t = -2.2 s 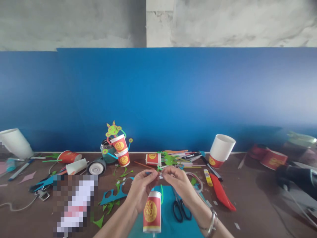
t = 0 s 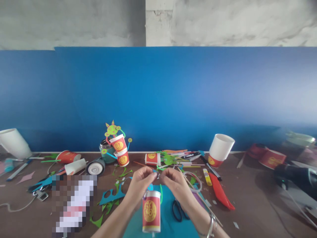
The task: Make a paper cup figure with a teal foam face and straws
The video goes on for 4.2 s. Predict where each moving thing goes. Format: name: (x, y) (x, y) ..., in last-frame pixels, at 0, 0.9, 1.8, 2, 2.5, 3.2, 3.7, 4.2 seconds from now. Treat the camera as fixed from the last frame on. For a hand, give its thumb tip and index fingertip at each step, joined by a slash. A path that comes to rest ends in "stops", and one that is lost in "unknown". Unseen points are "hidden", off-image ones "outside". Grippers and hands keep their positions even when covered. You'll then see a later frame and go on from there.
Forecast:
small teal foam piece: (155, 171) (159, 174) (158, 173) (159, 173) (159, 175) (160, 177) (152, 172) hidden
left hand: (157, 173)/(154, 179) (161, 175)/(157, 180) (158, 173)/(159, 179) (156, 173)/(156, 178) (156, 177)/(158, 182) (157, 179)/(160, 184) (156, 173)/(157, 177) (153, 180)/(156, 182)
right hand: (160, 175)/(162, 181) (159, 177)/(160, 184) (161, 172)/(161, 177) (163, 171)/(161, 170) (162, 177)/(158, 181) (163, 179)/(162, 186) (171, 175)/(169, 182) (162, 177)/(159, 179)

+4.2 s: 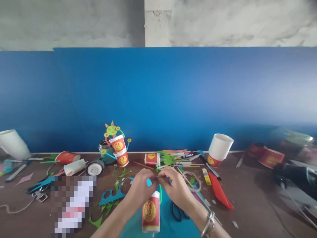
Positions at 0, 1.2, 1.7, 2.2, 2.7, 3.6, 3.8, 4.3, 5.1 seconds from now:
red paper cup figure with teal face and straws: (151, 212) (154, 217) (155, 217) (156, 217) (149, 211) (138, 204) (132, 197) stops
thin white tape roll: (192, 181) (192, 181) (192, 181) (192, 181) (192, 181) (192, 181) (192, 181) (187, 177) (165, 172)
left hand: (153, 180)/(156, 182) (159, 186)/(157, 171) (158, 186)/(156, 171) (160, 186)/(157, 172) (150, 179)/(149, 168) (137, 174)/(138, 164) (145, 172)/(150, 166) (161, 182)/(163, 181) (162, 182)/(164, 171)
right hand: (161, 177)/(158, 179) (163, 173)/(164, 174) (163, 173)/(163, 174) (163, 179)/(162, 171) (167, 168)/(164, 166) (160, 213)/(155, 211) (164, 199)/(160, 198) (178, 178)/(177, 179) (165, 175)/(166, 180)

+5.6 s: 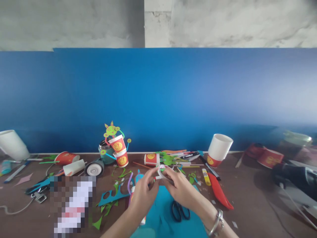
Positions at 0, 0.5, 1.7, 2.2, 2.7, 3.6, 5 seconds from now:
thin white tape roll: (164, 173) (162, 172) (189, 181) stops
left hand: (158, 181)/(160, 172) (158, 179)/(158, 182) (152, 168)/(156, 171) (149, 166)/(150, 159) (150, 166)/(155, 158) (155, 170)/(154, 177) (152, 171)/(152, 177)
right hand: (164, 179)/(162, 181) (164, 178)/(160, 183) (164, 170)/(162, 173) (163, 174)/(163, 179) (153, 189)/(154, 185) (157, 174)/(158, 181) (161, 172)/(160, 173)

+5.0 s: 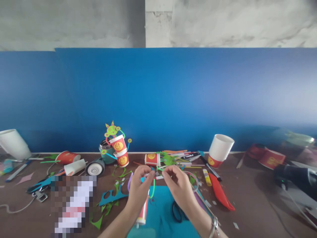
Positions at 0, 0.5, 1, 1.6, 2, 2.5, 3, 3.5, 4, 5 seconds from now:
red paper cup figure with teal face and straws: (143, 210) (143, 210) (143, 210) (143, 210) (143, 210) (143, 210) (142, 206) (159, 217) (161, 217) (163, 218)
small teal foam piece: (153, 170) (157, 173) (157, 172) (154, 169) (156, 171) (161, 174) (167, 171) (166, 170) (166, 170) (167, 172)
left hand: (153, 171)/(153, 177) (156, 172)/(157, 180) (157, 172)/(158, 183) (156, 170)/(153, 178) (157, 172)/(154, 177) (152, 172)/(151, 168) (144, 176)/(140, 163) (158, 182)/(154, 166) (159, 182)/(155, 166) (161, 184)/(157, 169)
right hand: (162, 173)/(161, 173) (160, 176)/(158, 184) (160, 177)/(162, 187) (166, 176)/(166, 183) (170, 174)/(162, 174) (164, 175)/(162, 178) (167, 171)/(168, 173) (166, 172)/(167, 172) (166, 172)/(167, 172) (166, 176)/(166, 168)

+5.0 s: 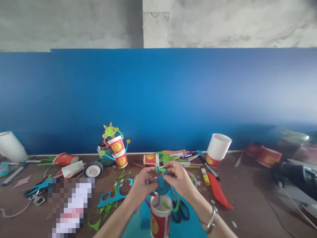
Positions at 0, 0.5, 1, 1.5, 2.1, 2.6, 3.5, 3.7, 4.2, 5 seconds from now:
red paper cup figure with teal face and straws: (160, 218) (158, 207) (140, 189) (149, 204) (155, 205) (144, 205) (150, 209) stops
thin white tape roll: (190, 181) (190, 181) (190, 181) (190, 181) (190, 181) (185, 179) (163, 169) (162, 170) (161, 171) (181, 178)
left hand: (159, 184)/(155, 169) (153, 175)/(151, 167) (137, 164)/(134, 158) (148, 175)/(143, 166) (158, 175)/(158, 172) (148, 179)/(152, 177) (158, 179)/(162, 171) (155, 179)/(158, 168) (154, 179)/(157, 182) (149, 167)/(152, 168)
right hand: (165, 176)/(164, 168) (168, 165)/(166, 162) (164, 204)/(156, 200) (168, 176)/(165, 173) (161, 179)/(157, 180) (186, 185)/(182, 185) (162, 173)/(160, 177) (161, 176)/(158, 176) (162, 176)/(157, 182) (177, 179)/(173, 177)

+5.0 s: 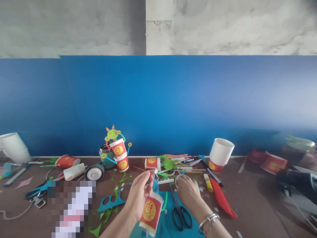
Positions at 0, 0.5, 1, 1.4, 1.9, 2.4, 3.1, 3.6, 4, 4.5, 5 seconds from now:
thin white tape roll: (183, 183) (189, 185) stops
small teal foam circle: hidden hidden hidden (156, 182) (158, 179) (160, 176) (161, 179) (161, 180) (162, 180) (162, 180) (158, 177)
left hand: (151, 171)/(153, 172) (155, 175)/(157, 174) (158, 180)/(161, 177) (160, 184)/(162, 176) (158, 186)/(163, 176) (158, 179)/(158, 185) (156, 182)/(157, 187) (156, 185)/(160, 187) (158, 184)/(159, 187) (160, 185)/(161, 187) (157, 180)/(157, 185)
right hand: (179, 184)/(175, 183) (161, 182)/(162, 187) (166, 176)/(165, 173) (168, 178)/(165, 177) (162, 183)/(158, 184) (165, 173)/(164, 173) (165, 178)/(164, 172) (165, 180)/(162, 173) (161, 180)/(164, 187) (163, 175)/(164, 186) (164, 179)/(159, 181)

